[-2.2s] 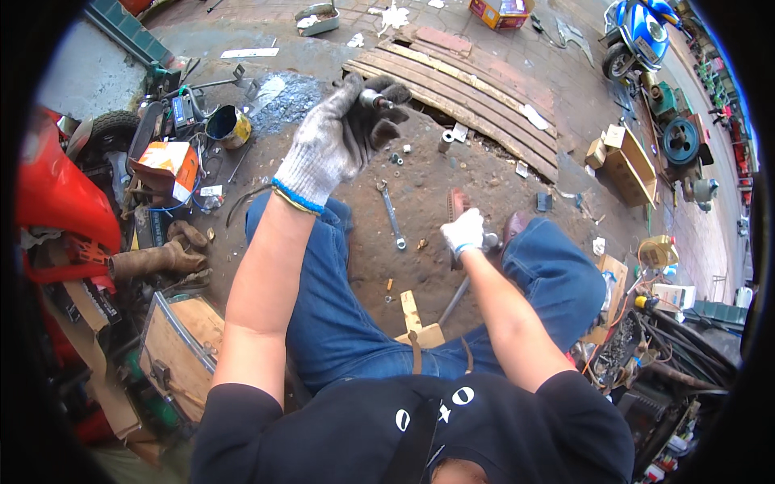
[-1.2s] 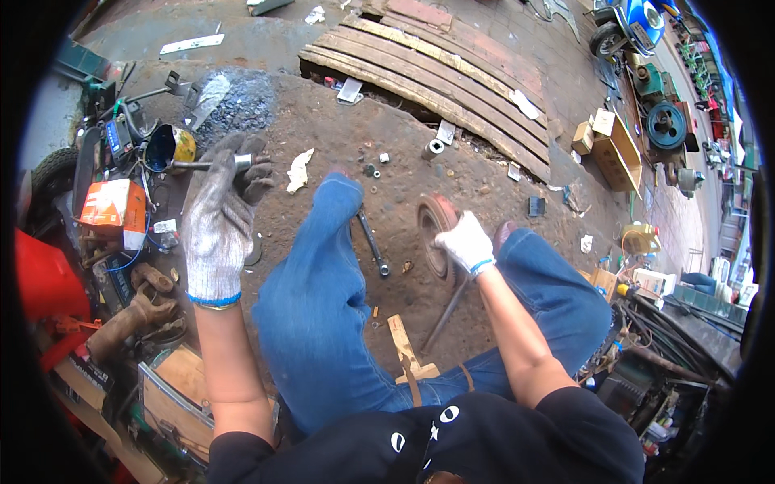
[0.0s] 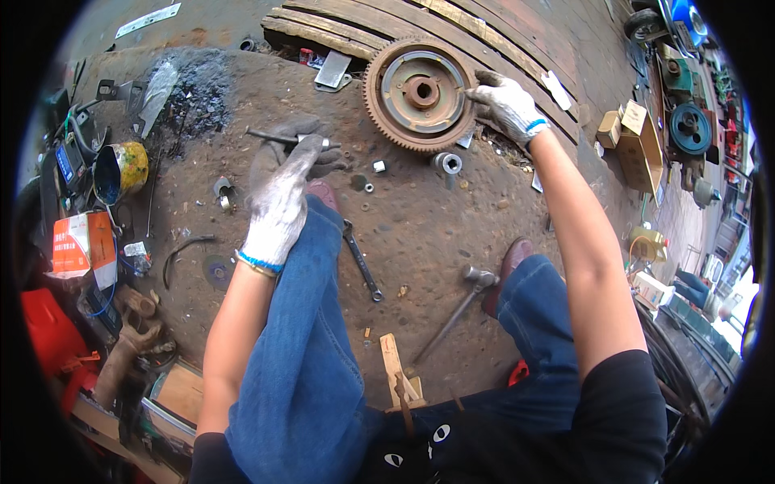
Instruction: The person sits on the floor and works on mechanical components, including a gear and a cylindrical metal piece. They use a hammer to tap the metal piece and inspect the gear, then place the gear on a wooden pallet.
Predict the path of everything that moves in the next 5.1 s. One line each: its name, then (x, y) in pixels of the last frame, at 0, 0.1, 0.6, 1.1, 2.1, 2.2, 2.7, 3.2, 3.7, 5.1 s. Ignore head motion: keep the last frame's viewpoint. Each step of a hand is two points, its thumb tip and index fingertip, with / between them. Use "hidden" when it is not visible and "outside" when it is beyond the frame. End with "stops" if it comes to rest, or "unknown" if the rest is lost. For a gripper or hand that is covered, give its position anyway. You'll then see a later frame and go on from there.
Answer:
rusty toothed flywheel gear: (420, 93) (427, 91) (427, 91) (427, 91) (425, 90) (425, 90) (425, 90) (427, 87) (370, 40) (272, 120)
thin metal punch rod: (275, 137) (293, 127) hidden hidden (329, 104) (326, 103) (326, 99) (309, 103) (226, 106) (205, 163)
small chrome socket with pin: (315, 143) (327, 133) hidden hidden (358, 116) (355, 114) (360, 111) (345, 112) (272, 101) hidden
left hand: (312, 136)/(314, 121) (328, 136)/(328, 118) (408, 93)/(409, 74) (416, 93)/(422, 80) (357, 110)/(354, 96) (351, 110)/(349, 93) (346, 121)/(353, 96) (333, 117)/(334, 96) (256, 98)/(251, 77) (226, 157)/(229, 150)
right hand: (470, 93)/(479, 78) (492, 93)/(495, 77) (466, 291)/(474, 293) (446, 300)/(461, 299) (455, 97)/(477, 97) (451, 95)/(470, 102) (455, 95)/(464, 101) (451, 87)/(480, 97) (333, 89)/(373, 57) (305, 108)/(320, 99)

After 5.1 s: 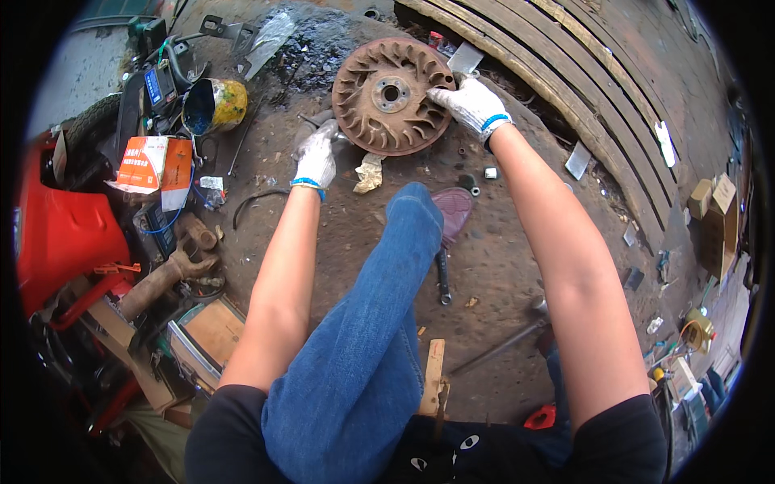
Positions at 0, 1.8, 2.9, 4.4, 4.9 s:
rusty toothed flywheel gear: (392, 96) (539, 106) stops
thin metal punch rod: (310, 120) hidden hidden hidden (466, 54)
ball-peen hammer: (515, 338) (539, 336) (537, 300) (527, 299) (533, 294)
left hand: (333, 120)/(338, 114) (433, 72)/(439, 55) (529, 93)/(534, 87) (521, 88)/(527, 82) (482, 68)/(486, 63)
right hand: (428, 93)/(443, 88) (553, 296)/(556, 303) (520, 297)/(527, 288) (514, 291)/(520, 285) (518, 290)/(524, 284)

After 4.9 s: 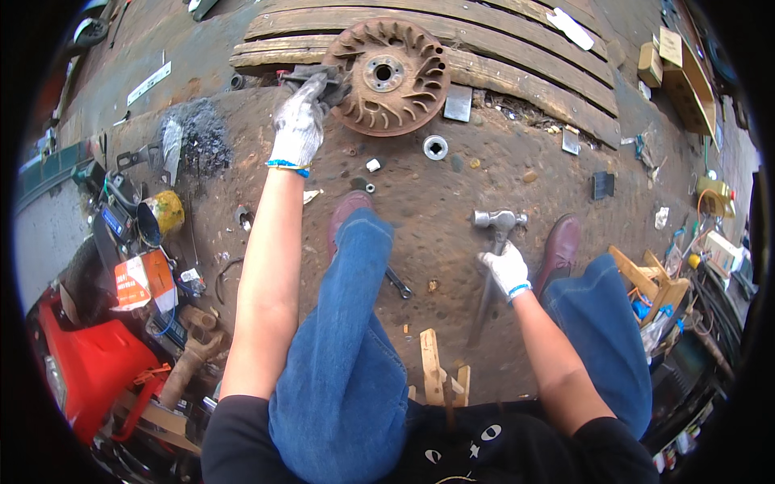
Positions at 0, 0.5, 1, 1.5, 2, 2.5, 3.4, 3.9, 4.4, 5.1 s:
rusty toothed flywheel gear: (386, 77) (386, 77) (388, 78) (328, 117) (312, 167) (309, 166) (324, 167) (333, 174) stops
thin metal punch rod: (297, 77) (289, 124) (319, 130) (241, 116) (250, 141) (249, 142) (276, 124) hidden hidden hidden
small chrome socket with pin: hidden (306, 140) (329, 122) (355, 103) (383, 84) (418, 97) (478, 126) (454, 145) stops
left hand: (316, 80)/(320, 72) (301, 119)/(306, 111) (328, 122)/(341, 110) (249, 107)/(246, 88) (259, 128)/(259, 107) (258, 131)/(262, 108) (277, 122)/(279, 99) (288, 108)/(291, 85) (278, 101)/(270, 76) (283, 92)/(278, 72)
right hand: (480, 254)/(489, 244) (445, 36)/(463, 31) (405, 6)/(431, 27) (355, 65)/(360, 49) (385, 77)/(389, 65) (387, 78)/(376, 59) (472, 134)/(478, 119) (449, 158)/(452, 131) (448, 156)/(448, 131) (449, 156)/(451, 123)

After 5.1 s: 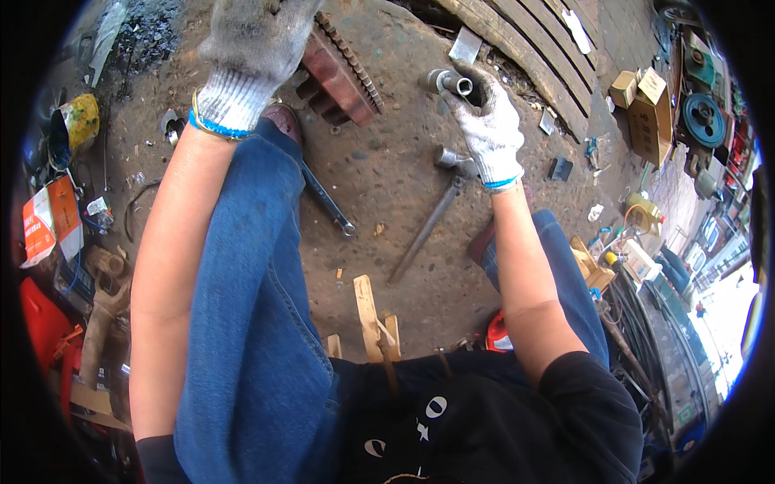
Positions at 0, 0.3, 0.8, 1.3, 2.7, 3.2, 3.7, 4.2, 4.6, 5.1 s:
rusty toothed flywheel gear: (338, 73) (338, 73) (334, 77) (329, 80) (322, 63) (316, 60) (313, 62) (278, 41) (231, 49) (199, 54)
small chrome socket with pin: (459, 85) (459, 84) (480, 86) (501, 90) hidden hidden hidden hidden hidden hidden
large steel socket: (437, 81) (437, 81) (437, 81) (437, 81) (442, 105) (422, 164) (444, 97) (429, 102) stops
left hand: outside outside outside outside outside outside outside outside outside (301, 76)/(304, 63)
right hand: (447, 96)/(461, 65) (434, 100)/(457, 57) (470, 90)/(482, 66) (502, 100)/(505, 74) (407, 117)/(431, 83) (389, 183)/(404, 140) (411, 106)/(442, 78) (412, 116)/(434, 90) (391, 152)/(403, 135) (419, 162)/(411, 147)

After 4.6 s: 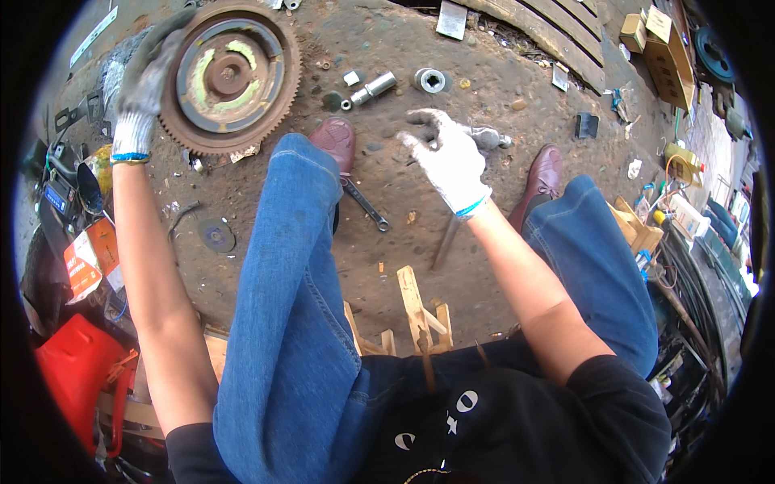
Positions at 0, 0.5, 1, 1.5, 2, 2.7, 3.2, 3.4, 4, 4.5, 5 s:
rusty toothed flywheel gear: (230, 76) (202, 89) stops
thin metal punch rod: hidden hidden (318, 73) (318, 73) (318, 73) (318, 73) (352, 65) (368, 62) (429, 55) (440, 69) (448, 72)
small chrome socket with pin: hidden hidden (453, 88) (436, 80) (439, 84) (432, 82) (435, 82) (435, 82) (435, 82) (432, 82) hidden
ball-peen hammer: (455, 218) (455, 218) (455, 218) (455, 218) (455, 218) (480, 174) (477, 174) (478, 173) (481, 173) (481, 174) (496, 178)
left hand: (171, 44)/(186, 21) (299, 85)/(300, 73) (390, 100)/(404, 69) (423, 92)/(430, 58) (444, 95)/(449, 73) (427, 92)/(441, 64) (321, 82)/(328, 78) (317, 76)/(324, 72) (424, 70)/(427, 51) (430, 77)/(442, 63) (440, 80)/(448, 70)
right hand: (403, 138)/(412, 119) (432, 142)/(424, 130) (445, 99)/(458, 68) (436, 93)/(444, 67) (468, 180)/(496, 168) (457, 189)/(478, 176) (457, 189)/(476, 176) (456, 187)/(478, 176) (454, 187)/(473, 177) (455, 186)/(474, 177) (466, 193)/(472, 181)

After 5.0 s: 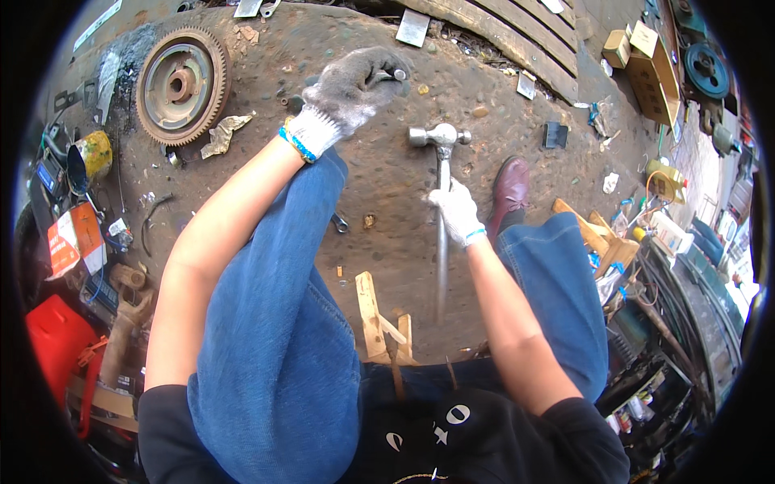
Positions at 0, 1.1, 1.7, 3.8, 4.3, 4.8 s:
thin metal punch rod: (398, 75) (393, 81) (392, 79) (392, 79) (383, 74) (374, 70)
ball-peen hammer: (443, 179) (479, 146) (485, 155) (543, 140) (461, 173) (409, 200)
left hand: (393, 84)/(400, 74) (405, 96)/(410, 81) (403, 91)/(407, 75) (393, 96)/(408, 81) (377, 70)/(382, 51) (319, 57)/(327, 45)
right hand: (426, 200)/(434, 190) (452, 176)/(483, 157) (448, 174)/(475, 155) (483, 178)/(501, 172) (443, 175)/(450, 177) (398, 124)/(418, 93)

